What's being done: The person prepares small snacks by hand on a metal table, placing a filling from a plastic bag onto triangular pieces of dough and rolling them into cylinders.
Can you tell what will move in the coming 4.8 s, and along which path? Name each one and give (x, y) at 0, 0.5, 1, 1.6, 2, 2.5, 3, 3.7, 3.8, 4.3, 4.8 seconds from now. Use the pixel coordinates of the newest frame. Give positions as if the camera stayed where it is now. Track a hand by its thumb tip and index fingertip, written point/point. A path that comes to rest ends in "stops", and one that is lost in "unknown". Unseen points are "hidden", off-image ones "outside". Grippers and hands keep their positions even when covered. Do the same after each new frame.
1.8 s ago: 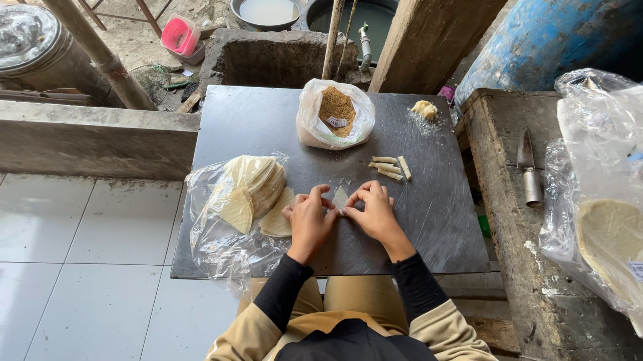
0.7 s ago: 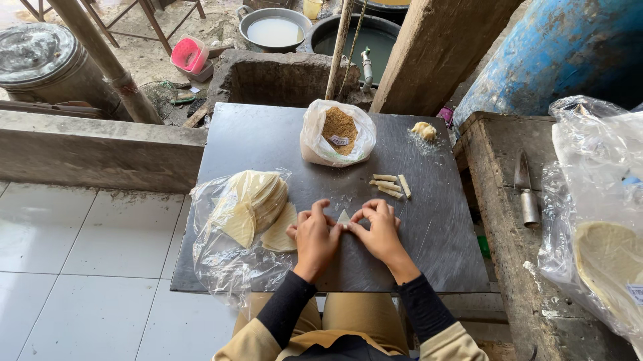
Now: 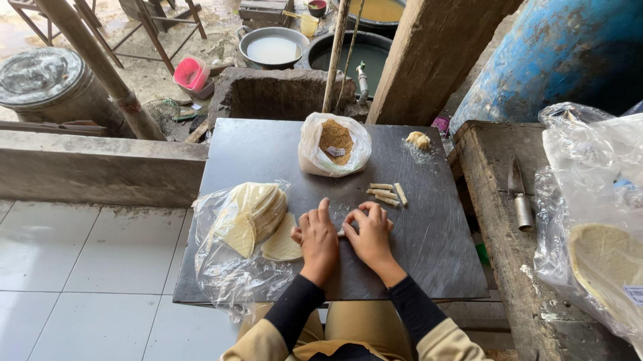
dough wrapper for a small roll: (342, 233) (332, 226) (386, 183) stops
triangular dough wrapper: (281, 242) (284, 238) (288, 234) (298, 221) (341, 225) stops
left hand: (332, 222)/(325, 198) (308, 242)/(300, 212) (301, 255)/(298, 231) (312, 231)/(308, 216) (350, 249)/(349, 228) (334, 253)/(333, 235) (334, 252)/(332, 236) (334, 253)/(331, 239) stops
right hand: (344, 226)/(349, 222) (341, 224)/(344, 217) (395, 186)/(398, 185) (403, 182)/(404, 180) (444, 180)/(438, 162) (433, 157)/(425, 146) (382, 204)/(361, 200) (353, 216)/(340, 205) (352, 219)/(341, 206) (350, 146)/(346, 119) (343, 144)/(331, 123)

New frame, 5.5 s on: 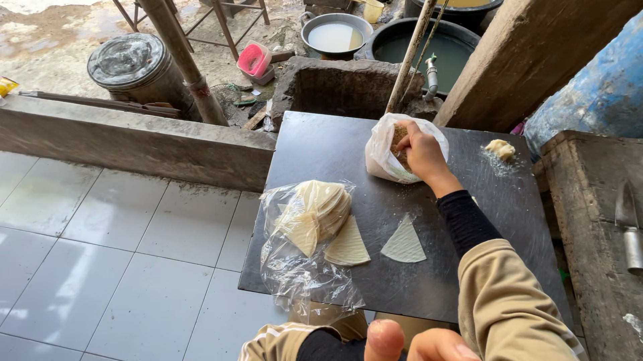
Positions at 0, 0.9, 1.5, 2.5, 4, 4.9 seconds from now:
small white scoop: hidden (423, 223) hidden (405, 146) (406, 152) (406, 152)
right hand: (409, 144)/(399, 124) (431, 220)/(431, 193) (405, 244)/(388, 224) (411, 148)/(412, 123) (412, 253)/(425, 227) (405, 249)/(412, 218)

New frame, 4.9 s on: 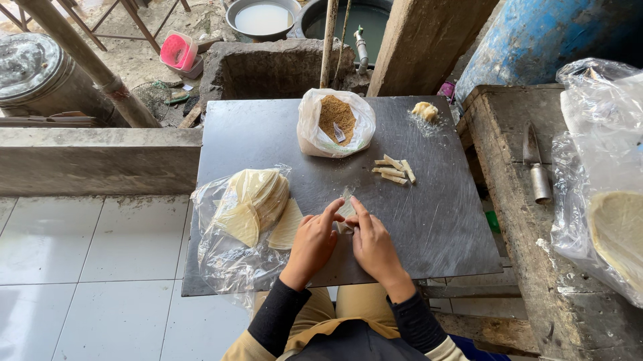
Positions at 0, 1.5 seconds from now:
left hand: (334, 231)/(340, 200) (339, 212)/(334, 194)
right hand: (354, 228)/(354, 198) (346, 213)/(350, 188)

